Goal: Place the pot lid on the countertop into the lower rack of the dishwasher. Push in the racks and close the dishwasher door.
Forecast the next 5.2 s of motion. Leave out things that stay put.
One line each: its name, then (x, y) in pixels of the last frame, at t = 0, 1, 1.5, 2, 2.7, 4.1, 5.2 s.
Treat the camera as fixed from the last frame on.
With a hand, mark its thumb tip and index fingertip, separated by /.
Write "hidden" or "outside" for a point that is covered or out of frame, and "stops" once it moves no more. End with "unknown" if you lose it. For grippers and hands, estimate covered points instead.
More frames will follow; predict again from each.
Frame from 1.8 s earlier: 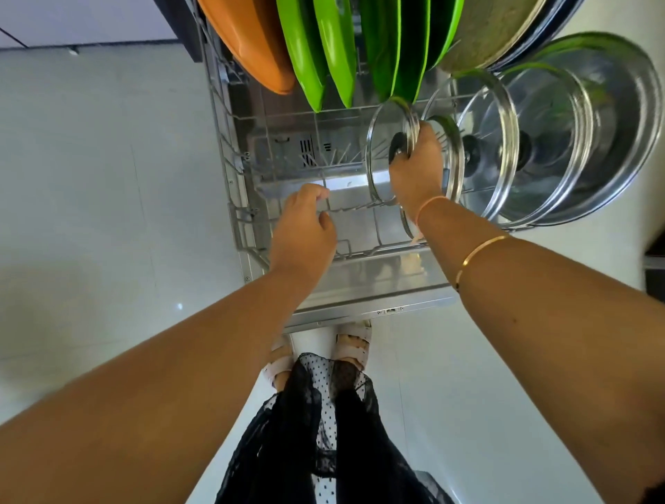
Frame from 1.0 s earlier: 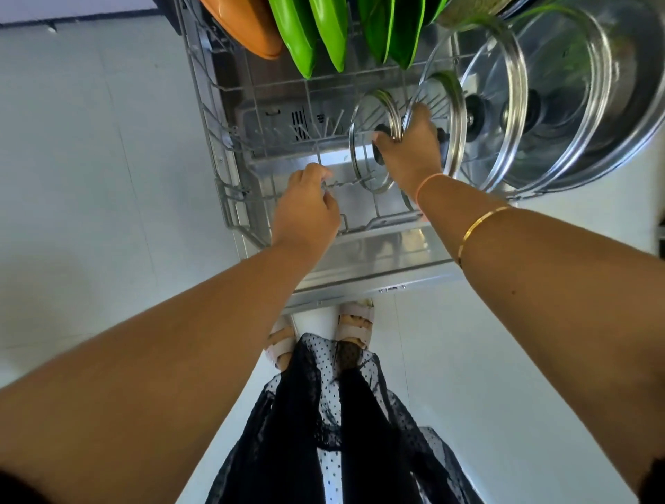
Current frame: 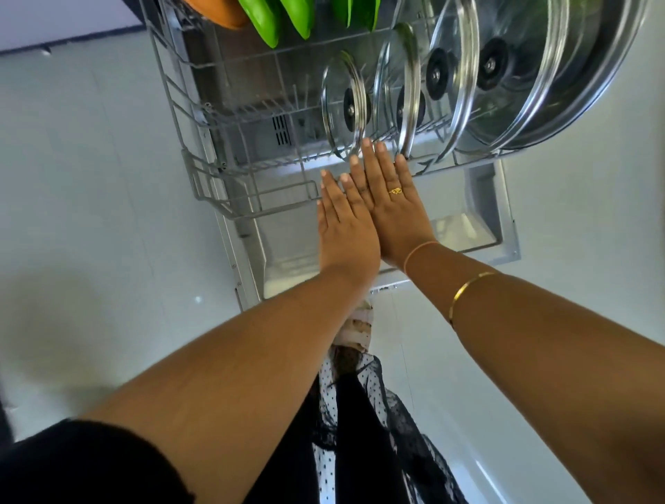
wire dishwasher rack: (338, 88) outside outside outside hidden hidden hidden
steel dishwasher door: (332, 171) (332, 171) (332, 171) (332, 171) (346, 152) (359, 132) outside
left hand: (357, 223)/(333, 169) outside unknown
right hand: (352, 208)/(356, 148) outside outside outside (341, 278)/(347, 255) (362, 295)/(356, 274) unknown

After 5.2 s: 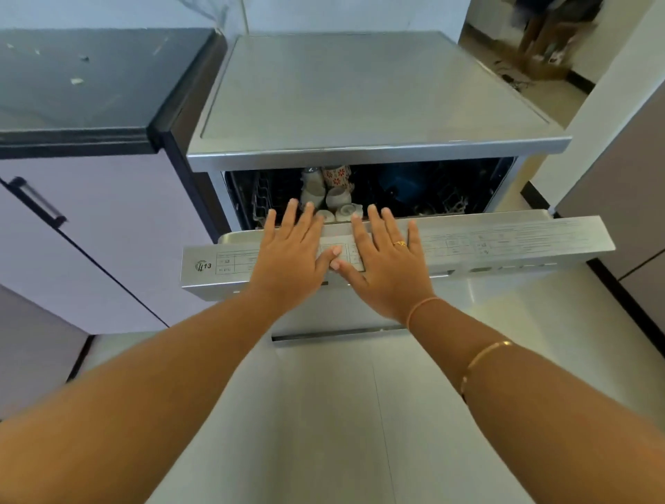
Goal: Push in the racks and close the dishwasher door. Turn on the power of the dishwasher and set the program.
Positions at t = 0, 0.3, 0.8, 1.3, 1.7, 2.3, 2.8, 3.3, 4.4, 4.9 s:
steel dishwasher door: (379, 275) (358, 259) (343, 246) (344, 241) (336, 234) stops
left hand: (336, 239)/(317, 209) (345, 210)/(304, 148) (306, 174)/(289, 142) (303, 168)/(290, 142) (286, 161)/(296, 144) (284, 127)/(293, 139) outside outside outside outside
right hand: (336, 261)/(355, 217) (329, 220)/(343, 160) (336, 179)/(344, 144) (339, 179)/(339, 149) (333, 163)/(324, 136) (312, 120)/(329, 128) outside outside outside outside

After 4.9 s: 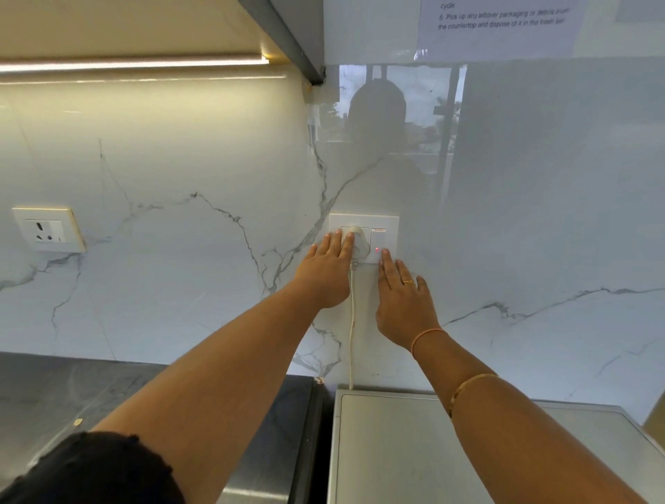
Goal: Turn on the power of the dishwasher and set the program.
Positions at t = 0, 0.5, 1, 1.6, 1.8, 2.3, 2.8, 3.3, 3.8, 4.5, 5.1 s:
left hand: (335, 272)/(347, 227) (353, 334)/(363, 271) (375, 467)/(381, 392) outside unknown
right hand: (378, 297)/(380, 255) (397, 329)/(397, 281) (432, 450)/(419, 402) outside unknown

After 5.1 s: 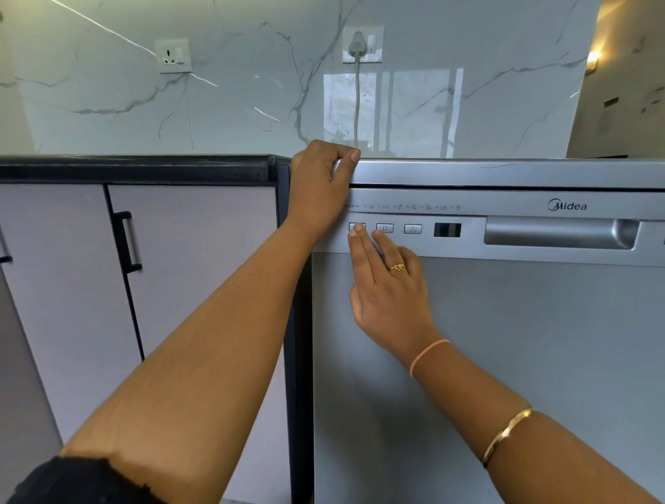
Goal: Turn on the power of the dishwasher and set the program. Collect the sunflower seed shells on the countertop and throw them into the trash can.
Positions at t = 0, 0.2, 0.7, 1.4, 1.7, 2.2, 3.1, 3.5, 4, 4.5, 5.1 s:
left hand: (352, 148)/(354, 161) (352, 149)/(355, 160) (352, 150)/(355, 160) (351, 150)/(350, 167) (350, 151)/(353, 156) (348, 158)/(350, 153) (347, 166)/(347, 153) (345, 162)/(348, 155) (342, 152)/(350, 157) (340, 160)/(346, 161) (340, 156)/(347, 149)
right hand: (361, 274)/(360, 230) (363, 268)/(364, 233) (358, 272)/(359, 235) (463, 269)/(459, 220) (468, 237)/(491, 183) (461, 206)/(485, 152) (463, 225)/(487, 155) (476, 173)/(491, 147) (488, 150)/(486, 166) (490, 151)/(485, 169) (506, 165)/(486, 167)

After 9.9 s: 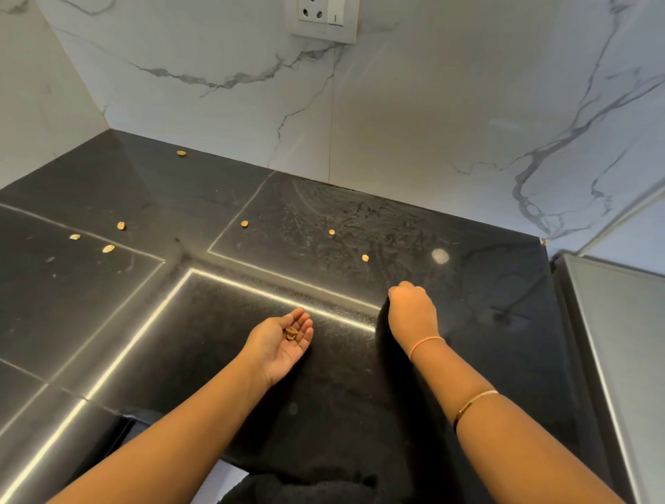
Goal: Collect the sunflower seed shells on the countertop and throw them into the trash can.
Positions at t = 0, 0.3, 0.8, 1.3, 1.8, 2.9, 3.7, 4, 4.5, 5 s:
tan seed shell: (374, 300) (356, 303) hidden hidden hidden hidden hidden hidden hidden hidden
left hand: (297, 319)/(311, 310) (321, 312)/(335, 307) (297, 310)/(312, 304) (232, 300)/(254, 295) (197, 291)/(215, 284) (179, 272)/(193, 263) (64, 338)/(78, 325) outside outside outside
right hand: (409, 301)/(398, 303) (360, 299)/(354, 301) (363, 266)/(351, 253) (320, 285)/(316, 284) (283, 247)/(276, 235) (243, 222)/(237, 212) (53, 342)/(42, 341) outside outside outside

